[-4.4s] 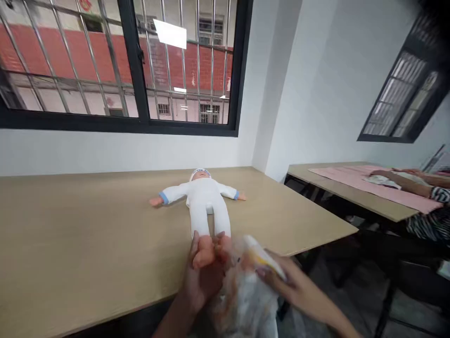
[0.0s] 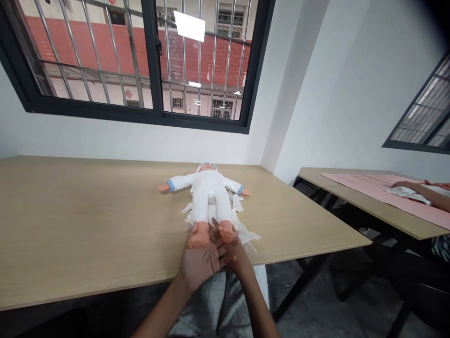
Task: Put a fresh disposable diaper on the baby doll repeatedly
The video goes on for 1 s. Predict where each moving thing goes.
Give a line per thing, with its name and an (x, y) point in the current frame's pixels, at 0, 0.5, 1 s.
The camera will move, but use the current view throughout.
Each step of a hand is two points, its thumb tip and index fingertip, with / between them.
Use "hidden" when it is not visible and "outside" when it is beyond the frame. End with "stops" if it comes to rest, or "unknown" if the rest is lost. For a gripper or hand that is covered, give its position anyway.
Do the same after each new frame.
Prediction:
left hand: (200, 224)/(223, 227) (203, 225)/(224, 232) (198, 243)/(219, 253)

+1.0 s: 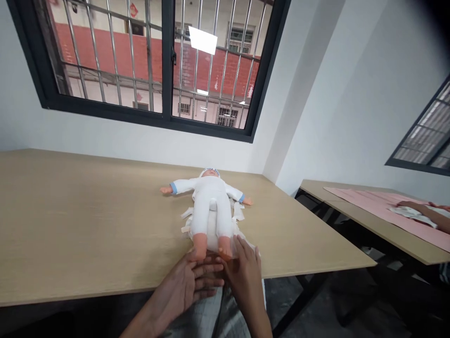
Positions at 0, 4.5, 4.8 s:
white disposable diaper: (214, 228) (214, 198) (214, 198)
left hand: (198, 251)/(218, 263) (198, 183)/(196, 189) (205, 188)/(201, 189)
right hand: (224, 256)/(229, 238) (235, 189)/(232, 194) (228, 191)/(229, 187)

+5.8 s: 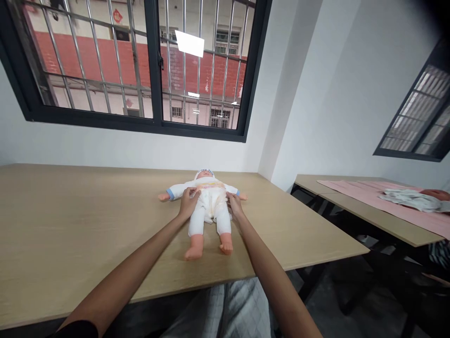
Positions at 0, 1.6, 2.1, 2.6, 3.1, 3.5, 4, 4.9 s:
left hand: (200, 192)/(197, 191) (198, 193)/(194, 196) (197, 193)/(194, 196) (197, 193)/(194, 197) (198, 193)/(194, 196) (198, 193)/(193, 196) (198, 194)/(194, 197) (225, 211)/(225, 214)
right hand: (226, 193)/(227, 197) (222, 203)/(219, 204) stops

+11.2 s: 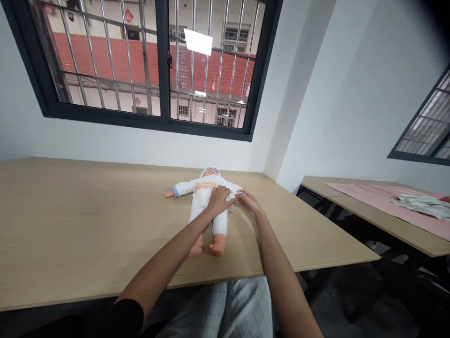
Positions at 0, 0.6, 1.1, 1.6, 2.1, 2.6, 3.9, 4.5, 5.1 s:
right hand: (236, 195)/(236, 192) (233, 198)/(230, 197) (232, 198)/(230, 198) (232, 198)/(230, 198) (232, 197)/(230, 198) (232, 198)/(229, 195) stops

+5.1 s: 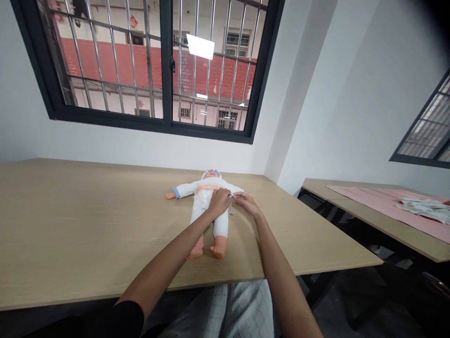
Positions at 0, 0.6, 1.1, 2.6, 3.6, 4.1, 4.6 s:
left hand: (231, 196)/(230, 198) (234, 197)/(231, 199) (232, 196)/(230, 200) (232, 196)/(231, 196) (239, 210)/(233, 211) (241, 210)/(242, 201) (239, 210)/(233, 199)
right hand: (234, 198)/(233, 195) (235, 197)/(233, 195) (234, 198)/(231, 197) (235, 198)/(234, 194) (243, 192)/(248, 193) (219, 189)/(220, 187) (248, 190)/(245, 193)

